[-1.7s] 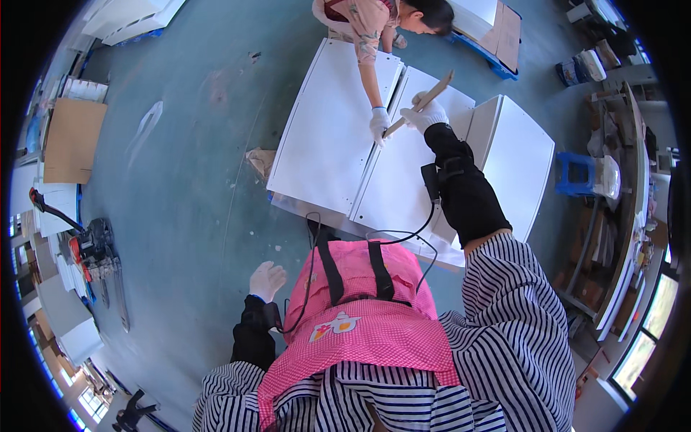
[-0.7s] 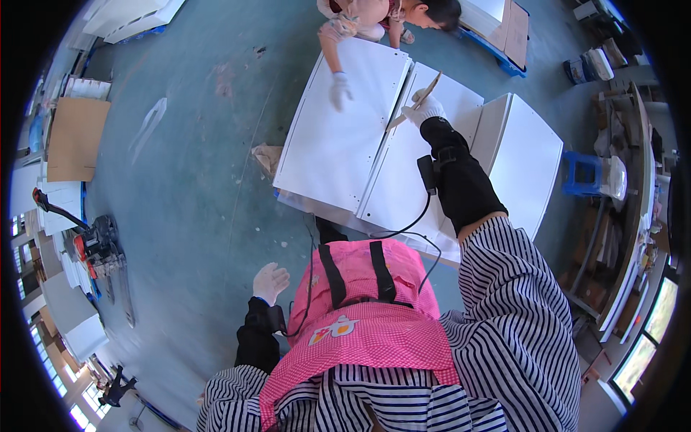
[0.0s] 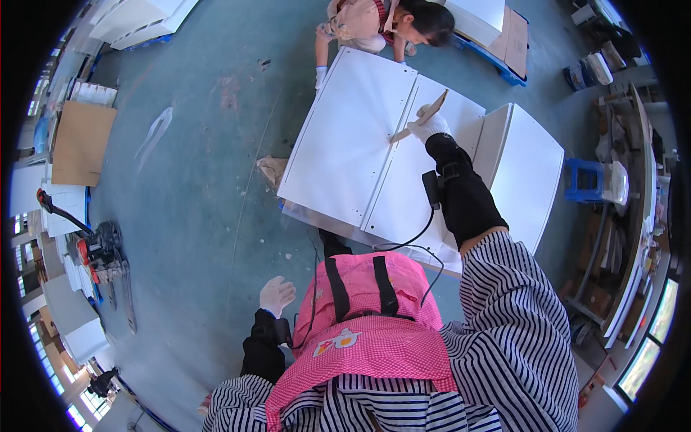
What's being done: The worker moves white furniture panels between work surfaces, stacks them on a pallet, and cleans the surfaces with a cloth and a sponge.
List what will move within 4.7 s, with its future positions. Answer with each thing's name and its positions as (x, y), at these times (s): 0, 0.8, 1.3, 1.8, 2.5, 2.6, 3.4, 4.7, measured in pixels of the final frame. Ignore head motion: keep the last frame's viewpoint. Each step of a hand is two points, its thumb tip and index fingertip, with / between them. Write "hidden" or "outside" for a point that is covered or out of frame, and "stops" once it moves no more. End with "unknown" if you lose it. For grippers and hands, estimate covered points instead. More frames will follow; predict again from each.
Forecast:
left hand: (276, 279)/(283, 278) (279, 277)/(284, 277) (280, 267)/(284, 268) (277, 247)/(280, 247) (328, 282)/(324, 280) (348, 295)/(342, 290) (498, 310)/(494, 309) (606, 228)/(608, 227)
right hand: (410, 125)/(420, 114) (404, 130)/(426, 111) (411, 241)/(419, 230) (405, 278)/(413, 273) (416, 332)/(409, 332) (419, 341)/(411, 342) (467, 373)/(459, 375) (590, 325)/(589, 323)

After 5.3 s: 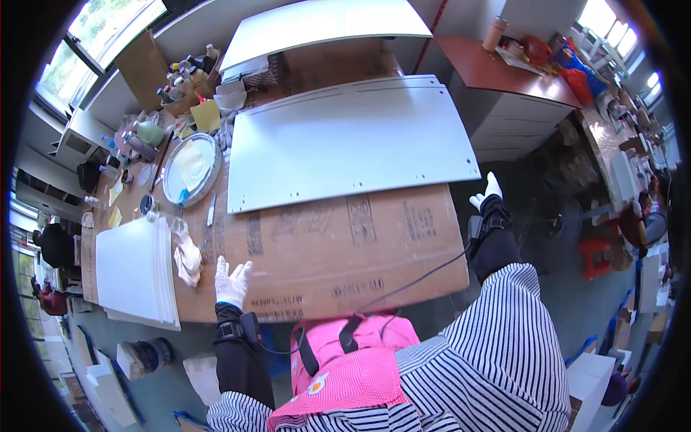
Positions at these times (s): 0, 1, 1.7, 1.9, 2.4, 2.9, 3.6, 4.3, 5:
bundle of white drilled panels: (348, 143) (353, 137) (380, 228) (383, 277) (389, 304) (392, 292) (441, 396) outside outside
left hand: (219, 258)/(228, 260) (243, 194)/(239, 201) (248, 224)/(241, 232) (247, 238)/(240, 244) (258, 218)/(257, 222) (290, 210)/(293, 219) (461, 293)/(444, 280) outside unknown
right hand: (492, 171)/(490, 185) (480, 145)/(486, 155) (511, 309)/(502, 313) (477, 373)/(465, 378) (471, 396)/(456, 396) (462, 376)/(448, 375) outside outside outside

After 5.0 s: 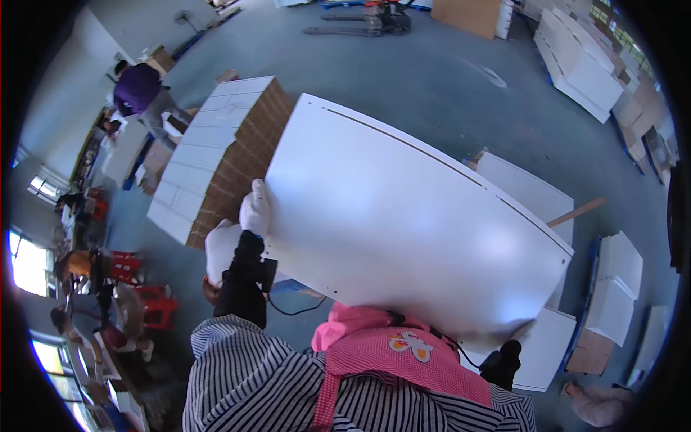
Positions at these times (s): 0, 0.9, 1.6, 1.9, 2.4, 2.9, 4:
bundle of white drilled panels: (405, 221) (454, 149) (503, 173) (505, 182) (494, 211) (522, 204) (518, 202)
left hand: (257, 183)/(265, 201) (375, 82)/(370, 96) (438, 127)/(435, 139) (437, 142)/(434, 153) (439, 161)/(436, 167) (477, 163)/(469, 159) (513, 160)/(511, 161)
right hand: (535, 320)/(528, 322) (530, 223)/(521, 241) (560, 215)/(555, 229) (563, 219)/(560, 231) (533, 203)/(544, 206) (513, 214)/(516, 232) (500, 217)/(496, 222)

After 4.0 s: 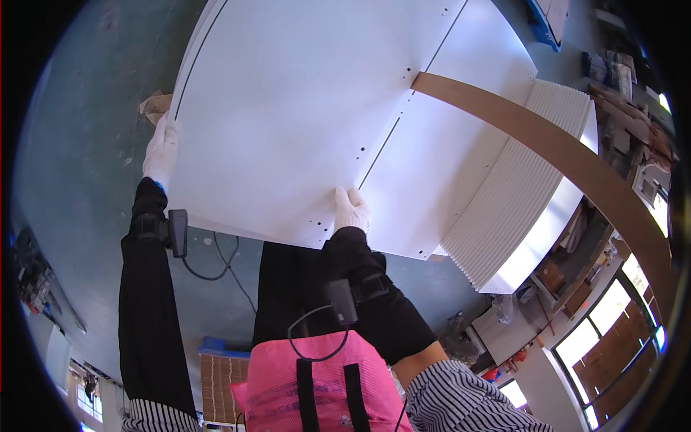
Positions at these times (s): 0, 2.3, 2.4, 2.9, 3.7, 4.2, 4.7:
bundle of white drilled panels: (297, 108) (322, 58) (322, 50) (340, 17) (350, 4) outside outside
right hand: (340, 187)/(343, 184) (254, 222)/(239, 208) (253, 212)/(233, 203) (258, 241)/(251, 227) (453, 19)/(466, 32) (467, 13)/(463, 31) (464, 14)/(466, 31)

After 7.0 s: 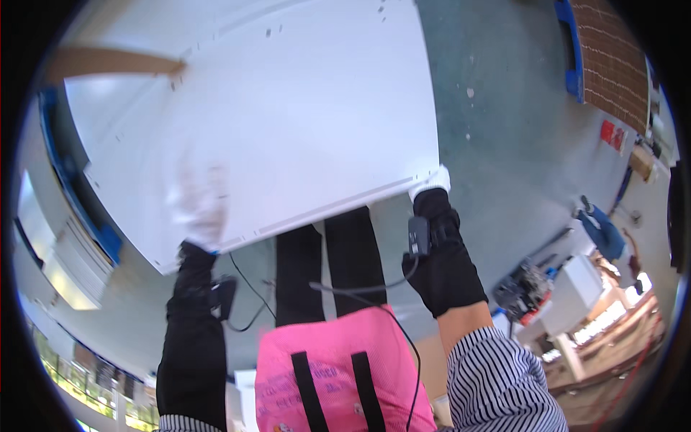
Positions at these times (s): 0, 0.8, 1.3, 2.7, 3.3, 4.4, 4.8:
bundle of white drilled panels: (286, 135) (310, 118) (320, 125) (316, 131) (303, 128) (301, 124) (297, 132)
left hand: (212, 166)/(191, 137) (322, 17)/(305, 13) (323, 9)/(306, 18) (338, 5)/(317, 9) (329, 5)/(313, 11) (329, 3)/(310, 12) (338, 4)/(323, 4)
right hand: (429, 161)/(417, 151) (395, 182)/(377, 170) (383, 177)/(377, 171) (387, 184)/(365, 174) (392, 156)/(371, 150) (391, 176)/(362, 170) (374, 176)/(368, 173)

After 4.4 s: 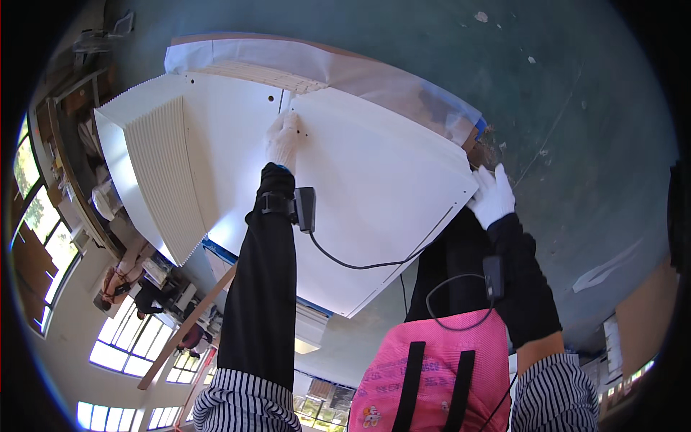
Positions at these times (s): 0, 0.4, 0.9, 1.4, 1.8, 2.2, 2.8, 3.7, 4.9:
bundle of white drilled panels: (362, 194) (365, 200) (351, 219) (356, 229) (351, 221) (372, 207) (362, 215) (382, 203) (334, 282)
left hand: (291, 111)/(300, 115) (295, 103)/(297, 102) (324, 285)/(312, 287) (318, 287)/(332, 281) (314, 291)/(330, 285) (347, 301)/(363, 293) (341, 307)/(349, 298) (362, 290)/(367, 281) (370, 304)/(365, 284)
right hand: (497, 162)/(474, 165) (475, 175)/(474, 171) (446, 102)/(447, 97) (429, 73)/(442, 71) (429, 75)/(449, 77) (516, 114)/(515, 119) (501, 123)/(494, 123) (470, 215)/(466, 227) (274, 245)/(277, 233)

